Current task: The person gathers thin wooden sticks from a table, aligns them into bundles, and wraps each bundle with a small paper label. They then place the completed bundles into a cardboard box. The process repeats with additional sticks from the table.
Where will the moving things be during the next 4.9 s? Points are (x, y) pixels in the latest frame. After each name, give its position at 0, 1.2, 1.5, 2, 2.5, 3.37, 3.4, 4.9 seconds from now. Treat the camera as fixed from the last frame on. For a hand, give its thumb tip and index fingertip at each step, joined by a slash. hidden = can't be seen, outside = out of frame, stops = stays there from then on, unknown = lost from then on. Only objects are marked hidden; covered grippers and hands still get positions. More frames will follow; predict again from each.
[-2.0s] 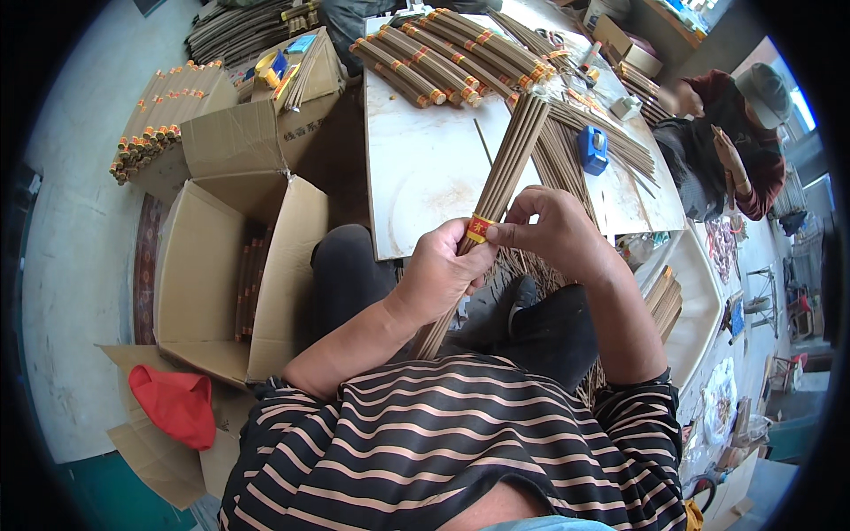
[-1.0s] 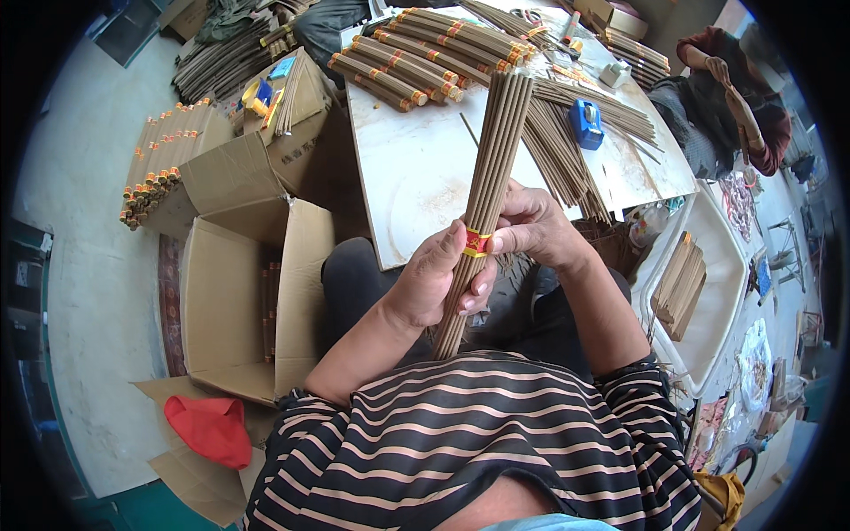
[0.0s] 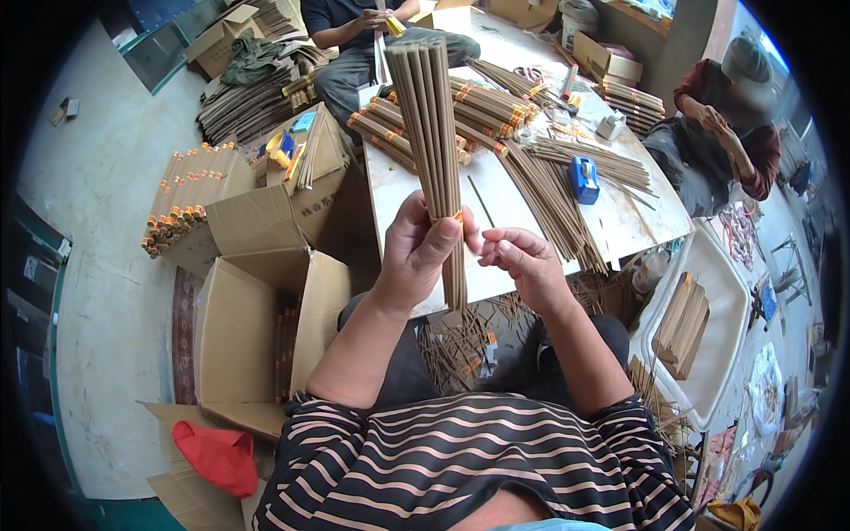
bundle of thin wooden sticks: (441, 192) (461, 259) (456, 218) (450, 204) (464, 285) (448, 345) (447, 345) (454, 356)
left hand: (452, 228)/(462, 215) (469, 161)/(450, 174) (497, 149)/(466, 160) (495, 146)/(464, 139) (503, 252)/(486, 245) (509, 314)/(497, 304) (510, 315)/(499, 300) (477, 357)/(489, 328)
right hand: (501, 246)/(484, 235) (437, 283)/(456, 279) (430, 248)/(434, 221) (418, 226)/(423, 211) (429, 309)/(439, 305) (618, 256)/(621, 263) (614, 258)/(617, 263) (516, 366)/(512, 356)

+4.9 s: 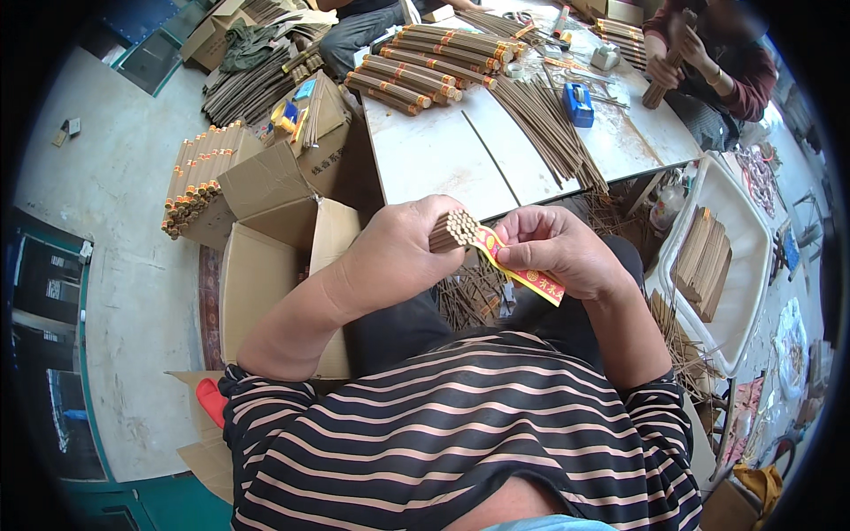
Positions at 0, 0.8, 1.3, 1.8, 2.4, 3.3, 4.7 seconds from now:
bundle of thin wooden sticks: (436, 250) (430, 312) (434, 305) (437, 300) (443, 298) (468, 274) (490, 301)
red and yellow paper label: (518, 268) (470, 251) (473, 253) (474, 250) (476, 251) (490, 253) (508, 267)
left hand: (459, 249)/(468, 220) (480, 278)/(481, 266) (477, 266)/(482, 263) (458, 238)/(483, 267) (457, 239)/(482, 265) (478, 249)/(480, 246) (503, 260)/(486, 242)
right hand: (498, 256)/(496, 248) (475, 259)/(481, 263) (471, 257)/(486, 264) (468, 257)/(486, 265) (471, 258)/(490, 263) (488, 258)/(515, 248) (510, 286)/(501, 274)

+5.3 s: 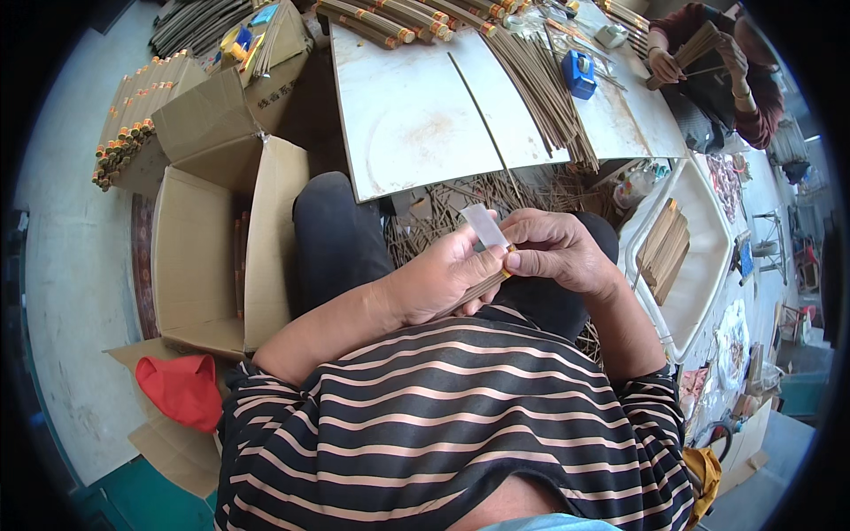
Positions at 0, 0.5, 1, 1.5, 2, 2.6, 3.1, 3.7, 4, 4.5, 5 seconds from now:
bundle of thin wooden sticks: (467, 293) (457, 295) (461, 299) (455, 264) (439, 281) (442, 283) (441, 279) (448, 234) (444, 218) stops
red and yellow paper label: (494, 242) (506, 274) (511, 288) (488, 236) (479, 233) (485, 239) (492, 230) (482, 207) (473, 194) stops
left hand: (504, 247)/(494, 221) (482, 250)/(505, 230) (510, 247)/(528, 246) (485, 229)/(475, 216) (474, 219)/(476, 227) (473, 210)/(496, 230) (489, 234)/(493, 248) (482, 193)/(486, 211) (471, 181)/(477, 200) stops
right hand: (507, 263)/(494, 252) (512, 271)/(500, 261) (521, 281)/(510, 276) (494, 244)/(499, 240) (485, 239)/(490, 244) (491, 252)/(484, 218) (491, 253)/(502, 230) (588, 91)/(591, 83) (579, 81)/(584, 85) (584, 86)/(585, 90) (589, 90)/(590, 93)

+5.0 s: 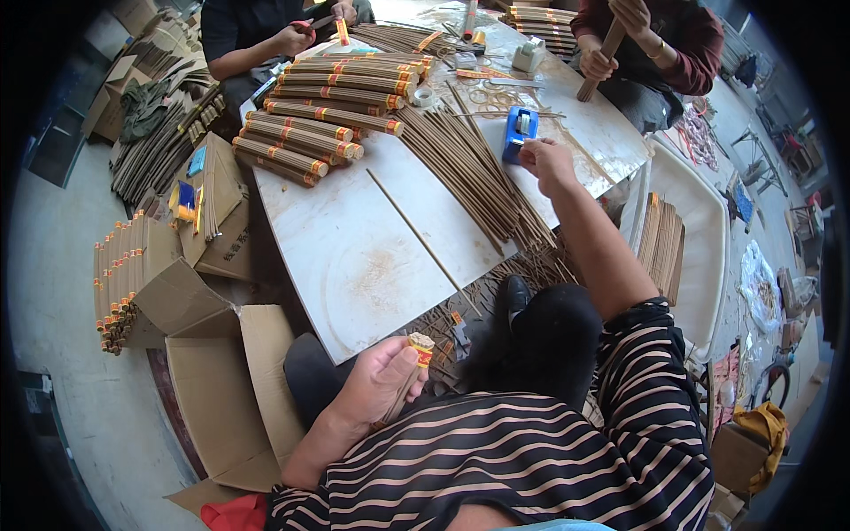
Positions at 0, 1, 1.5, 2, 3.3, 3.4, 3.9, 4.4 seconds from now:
bundle of thin wooden sticks: (398, 392) (398, 386) (400, 387) (385, 400) (383, 433) (383, 432) (382, 440) (390, 447)
red and yellow paper label: (420, 353) (419, 347) (420, 349) (404, 337) (400, 363) (398, 363) (402, 369) (412, 395)
left hand: (413, 347)/(429, 352) (410, 342)/(428, 348) (410, 341)/(428, 349) (398, 336)/(412, 342) (419, 380)/(417, 356) (416, 379)/(417, 360) (387, 380)/(420, 353) (388, 402)/(414, 334)
right hand: (524, 140)/(526, 143) (532, 145)/(537, 147) (532, 142)/(537, 146) (516, 195)/(511, 201) (408, 377)/(428, 366) (408, 377)/(430, 365) (408, 387)/(429, 368) (422, 411)/(430, 385)

